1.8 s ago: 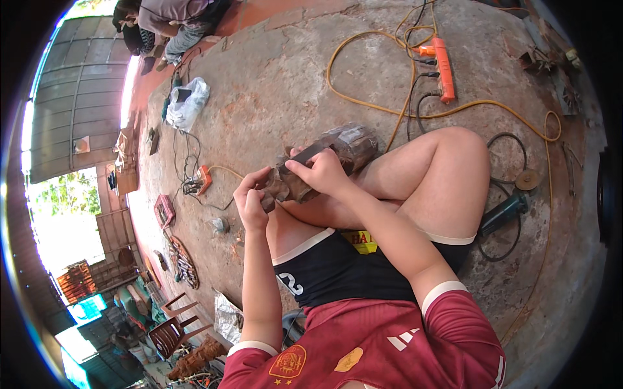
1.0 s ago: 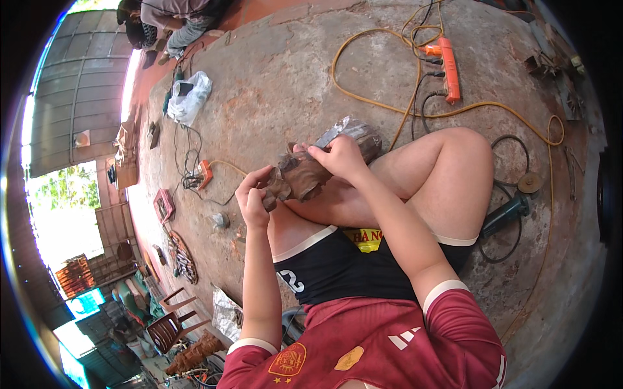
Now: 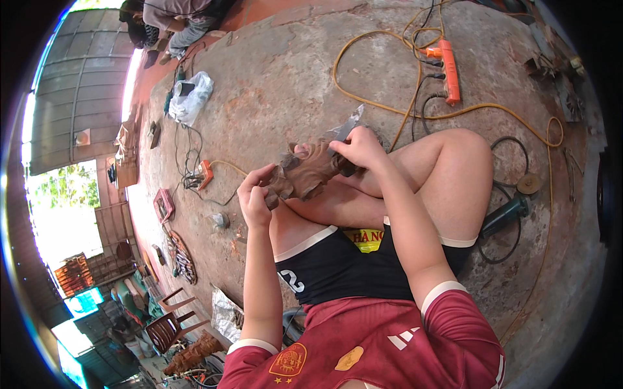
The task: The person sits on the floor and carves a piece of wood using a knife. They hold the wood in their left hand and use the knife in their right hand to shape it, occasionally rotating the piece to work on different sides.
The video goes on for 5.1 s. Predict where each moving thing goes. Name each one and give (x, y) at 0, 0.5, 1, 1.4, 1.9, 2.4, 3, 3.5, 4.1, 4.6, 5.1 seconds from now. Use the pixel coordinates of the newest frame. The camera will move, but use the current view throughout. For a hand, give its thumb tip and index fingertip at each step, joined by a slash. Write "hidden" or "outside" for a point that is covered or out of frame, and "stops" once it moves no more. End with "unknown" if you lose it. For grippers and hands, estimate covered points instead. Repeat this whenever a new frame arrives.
flat steel carving knife: (347, 127) (344, 123) (352, 118) (346, 122) (351, 119) (342, 123) (349, 119) (329, 132) (321, 144) (321, 146) (324, 141)
right hand: (332, 147)/(343, 149) (329, 145)/(336, 145) (338, 137)/(351, 138) (332, 141)/(341, 144) (333, 136)/(344, 136) (327, 141)/(336, 143) (332, 136)/(340, 137) (308, 144)/(318, 151) (301, 162)/(302, 154) (299, 158)/(302, 153) (298, 154)/(302, 151)

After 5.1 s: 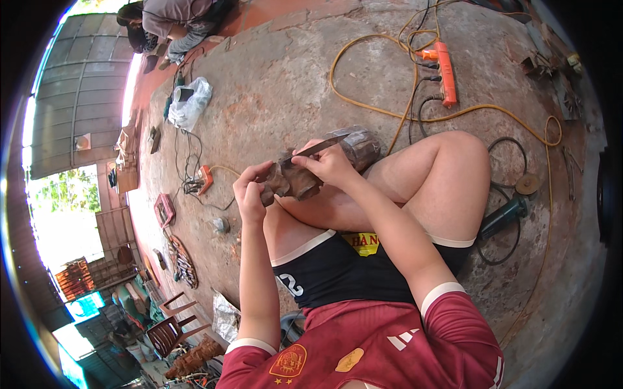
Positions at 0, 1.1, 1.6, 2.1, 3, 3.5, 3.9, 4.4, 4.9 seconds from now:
flat steel carving knife: (319, 147) (318, 147) (324, 143) (330, 139) (326, 143) (325, 144) (334, 136) (317, 148) (317, 150)
right hand: (294, 160)/(298, 157) (298, 161)/(301, 159) (303, 156)/(306, 153) (303, 154)/(308, 151) (305, 155)/(307, 154) (305, 155)/(306, 153) (309, 147)/(312, 146) (293, 163)/(296, 156) (299, 160)/(301, 154)

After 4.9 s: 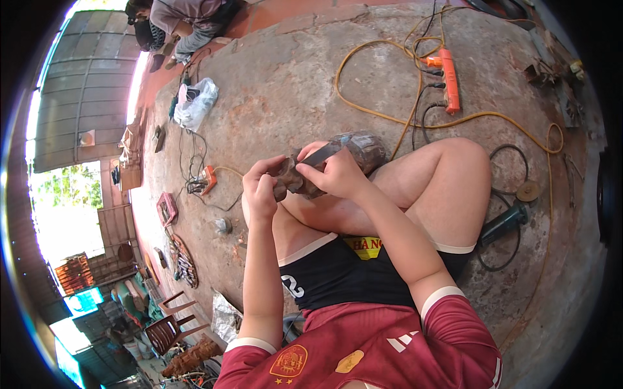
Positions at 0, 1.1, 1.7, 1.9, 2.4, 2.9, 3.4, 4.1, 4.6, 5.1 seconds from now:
dark brown wooden carving: (312, 180) (309, 172) (321, 168) (321, 144) (338, 153) (351, 139) (320, 134) (315, 137) (318, 136) (323, 142)
flat steel carving knife: (322, 154) (324, 159) (350, 134) (360, 127) (383, 115) (400, 111) (368, 128) (351, 138) (349, 140) (366, 130)
left hand: (270, 179)/(282, 158) (271, 178)/(282, 158) (284, 164)/(289, 139) (286, 132)/(295, 109) (302, 139)/(291, 135) (323, 124)/(306, 125) (285, 111)/(284, 120) (293, 111)/(291, 121) (294, 112)/(292, 122) (302, 126)/(298, 132)
right hand: (304, 163)/(306, 157) (300, 169)/(303, 164) (320, 138)/(323, 134) (330, 128)/(330, 124) (353, 111)/(354, 109) (372, 102)/(372, 102) (337, 128)/(339, 124) (332, 133)/(333, 127) (331, 133)/(332, 128) (340, 131)/(338, 126)

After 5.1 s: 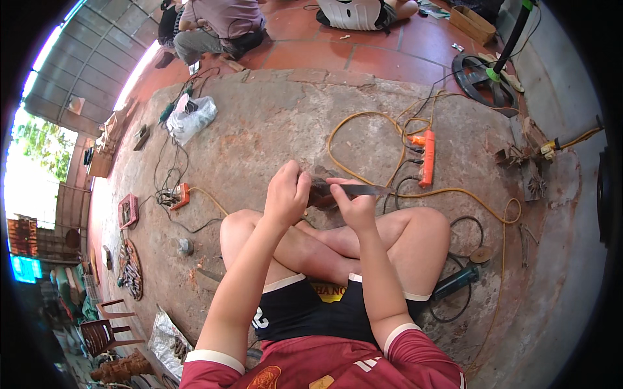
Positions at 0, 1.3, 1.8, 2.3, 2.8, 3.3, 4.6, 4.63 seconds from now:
dark brown wooden carving: (319, 192) (325, 222) (327, 216) stops
flat steel carving knife: (355, 190) (366, 205) (367, 209) (374, 210) (370, 210) stops
left hand: (305, 173)/(299, 177) (319, 247)/(309, 236) (316, 237)/(306, 229) (314, 230)/(304, 224) (310, 218)/(301, 214) (309, 219)/(301, 214) (311, 224)/(303, 220) (310, 223)/(302, 219)
right hand: (335, 185)/(333, 181) (346, 215)/(344, 210) (352, 214)/(349, 213) (352, 212)/(349, 211) (353, 207)/(352, 207) (350, 206)/(347, 205) (348, 210)/(349, 207) (346, 212)/(348, 210)

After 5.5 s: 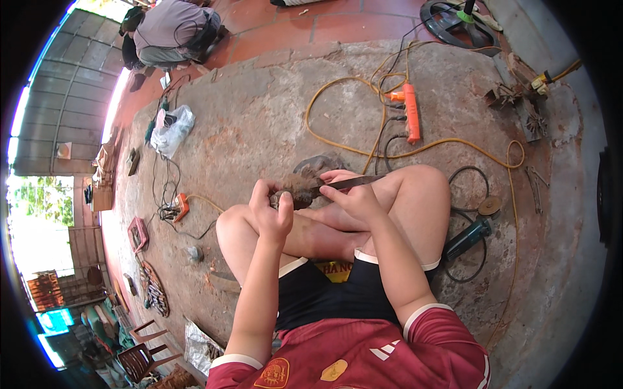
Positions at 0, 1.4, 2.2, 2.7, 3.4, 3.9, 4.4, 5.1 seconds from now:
flat steel carving knife: (349, 183) (362, 175) (355, 177) (348, 179) (351, 176) (354, 174) stops
left hand: (285, 193)/(279, 190) (291, 197)/(283, 194) (293, 200)/(285, 197) (295, 205)/(286, 203) stops
right hand: (324, 191)/(326, 187) (334, 181)/(338, 183) (329, 185)/(329, 177) (326, 189)/(326, 178) (330, 184)/(330, 176) stops

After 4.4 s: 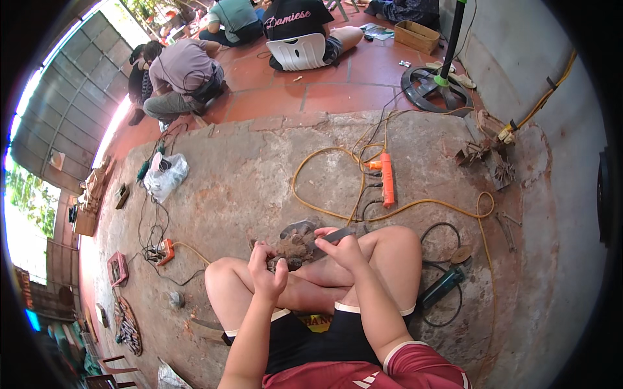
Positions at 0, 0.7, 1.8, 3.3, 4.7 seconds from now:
flat steel carving knife: (337, 234) (336, 236) (340, 232) (337, 232) (326, 223)
left hand: (281, 259)/(274, 257) (281, 259)/(273, 257) (280, 260)/(273, 258) (289, 269)/(282, 254) (269, 283)/(271, 260)
right hand: (314, 245)/(314, 235) (314, 245)/(311, 236) (322, 238)/(322, 239) (318, 237)/(317, 231) (311, 229)/(317, 228)

